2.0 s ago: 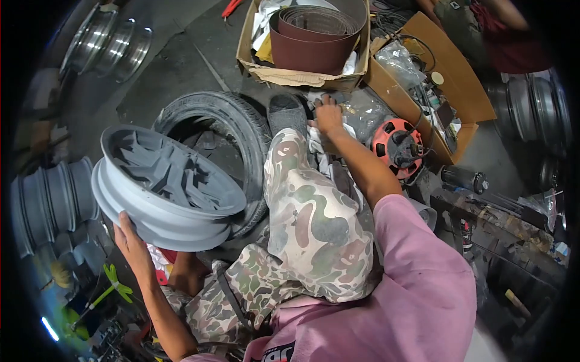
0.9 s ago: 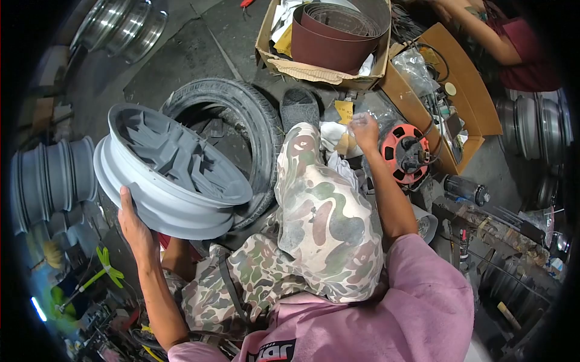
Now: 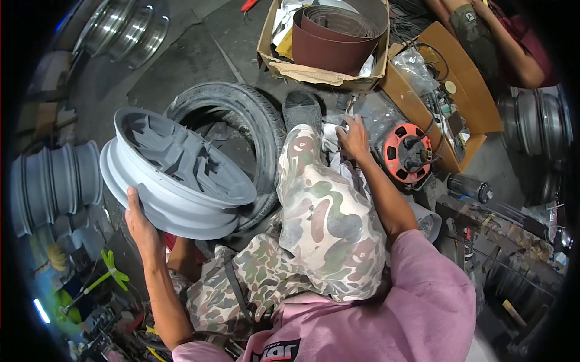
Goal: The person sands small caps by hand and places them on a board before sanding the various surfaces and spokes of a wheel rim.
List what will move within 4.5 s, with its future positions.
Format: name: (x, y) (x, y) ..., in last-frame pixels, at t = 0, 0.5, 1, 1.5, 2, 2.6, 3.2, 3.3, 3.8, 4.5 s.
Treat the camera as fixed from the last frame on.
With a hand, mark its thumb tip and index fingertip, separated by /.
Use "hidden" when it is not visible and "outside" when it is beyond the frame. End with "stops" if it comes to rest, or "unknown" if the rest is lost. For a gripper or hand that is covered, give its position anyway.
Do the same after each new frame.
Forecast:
grey primed wheel rim: (177, 174) (177, 173) (174, 173) (172, 173) (161, 178) (192, 156) (136, 212) (146, 203) stops
small grey sandpaper piece: (349, 109) (349, 111) (350, 106) (348, 108) (331, 102) (270, 98) (203, 103) (172, 98) (125, 207) (154, 233)
left hand: (129, 189)/(144, 181) (129, 188)/(143, 180) (129, 188)/(143, 179) (129, 188)/(145, 180) (129, 188)/(145, 182) (132, 189)/(149, 183) (105, 200)/(130, 189) (110, 186)/(133, 178) (110, 183)/(130, 172) (110, 183)/(130, 175)
right hand: (339, 127)/(345, 120) (342, 125)/(347, 118) (340, 117)/(343, 115) (334, 124)/(343, 116) (318, 111)/(325, 102) (223, 124)/(226, 119) (202, 111)/(196, 106) (179, 100)/(169, 99) (139, 202)/(126, 219) (155, 217)/(144, 227)

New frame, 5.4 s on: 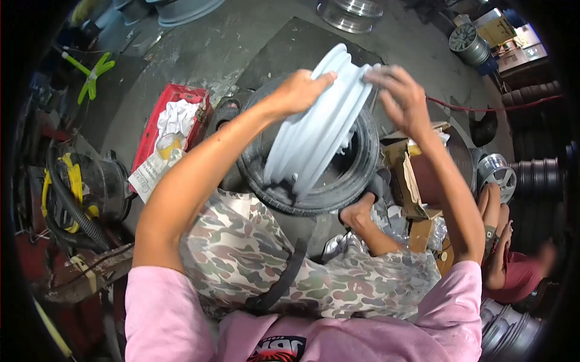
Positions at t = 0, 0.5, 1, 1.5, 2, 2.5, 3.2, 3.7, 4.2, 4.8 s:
grey primed wheel rim: (317, 124) (323, 120) (323, 116) (322, 119) (318, 122) (323, 125) (336, 128) (340, 130) stops
small grey sandpaper piece: (372, 75) (348, 134) (377, 61) (367, 79) (341, 45) (359, 144) (388, 168) (330, 165) (337, 107) (341, 115)
left hand: (337, 77)/(329, 93) (335, 75)/(329, 96) (335, 69)/(327, 95) (331, 63)/(328, 93) (295, 50)/(335, 89) (291, 70)/(323, 91) (326, 62)/(358, 79) (326, 69)/(351, 85) stops
right hand: (378, 101)/(365, 86) (366, 143)/(352, 129) (388, 63)/(374, 66) (374, 97)/(366, 83) (337, 49)/(340, 49) (369, 141)/(361, 134) (387, 177)/(389, 173) (319, 174)/(334, 152) (331, 136)/(342, 117) (332, 126)/(343, 109)

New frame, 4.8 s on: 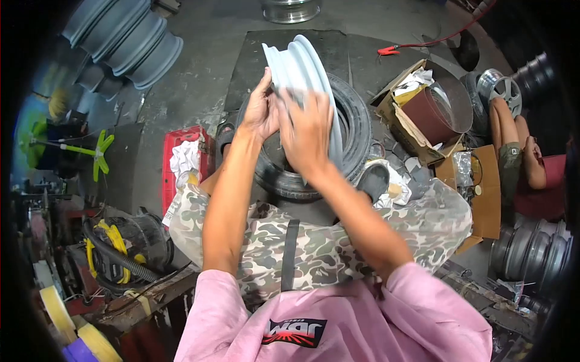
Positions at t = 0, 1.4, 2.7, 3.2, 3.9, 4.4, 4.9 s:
grey primed wheel rim: (304, 107) (296, 97) (301, 104) (304, 108) (301, 113) (308, 111) (309, 107)
small grey sandpaper piece: (284, 98) (262, 62) (292, 39) (364, 150) (328, 68) (311, 96) (331, 112)
left hand: (265, 72)/(292, 71) (283, 110)/(288, 114) (314, 119)/(313, 145) (301, 107)/(312, 137) (257, 35)/(295, 46) (263, 42)/(301, 61) (277, 56)/(302, 64)
right hand: (281, 110)/(283, 93) (270, 80)/(273, 70) (299, 48)/(304, 38) (363, 165)/(362, 162) (327, 64)/(340, 76) (316, 111)/(307, 93) (344, 128)/(332, 102)

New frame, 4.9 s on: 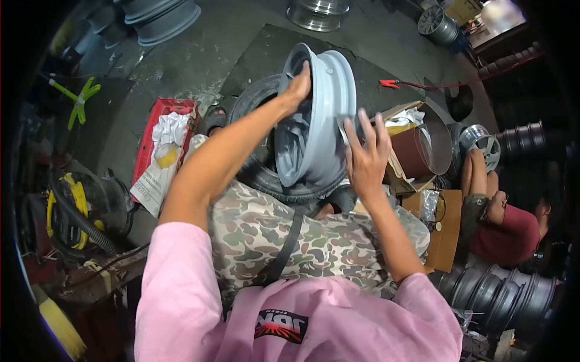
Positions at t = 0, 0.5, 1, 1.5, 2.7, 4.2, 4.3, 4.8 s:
small grey sandpaper piece: (344, 128) (334, 70) (327, 71) (316, 52) (324, 83) (326, 197) (344, 179) (328, 52)
left hand: (306, 60)/(322, 75) (323, 85)/(328, 78) (322, 92)/(327, 90) (312, 86)/(322, 84) (312, 87)/(323, 92) (311, 85)/(322, 85) (313, 87)/(323, 88) (313, 95)/(319, 91)
right hand: (351, 145)/(349, 120) (332, 78)/(334, 72) (322, 82)/(322, 73) (317, 70)/(317, 59) (315, 97)/(317, 89) (327, 207)/(327, 189) (340, 200)/(341, 180) (326, 51)/(330, 52)

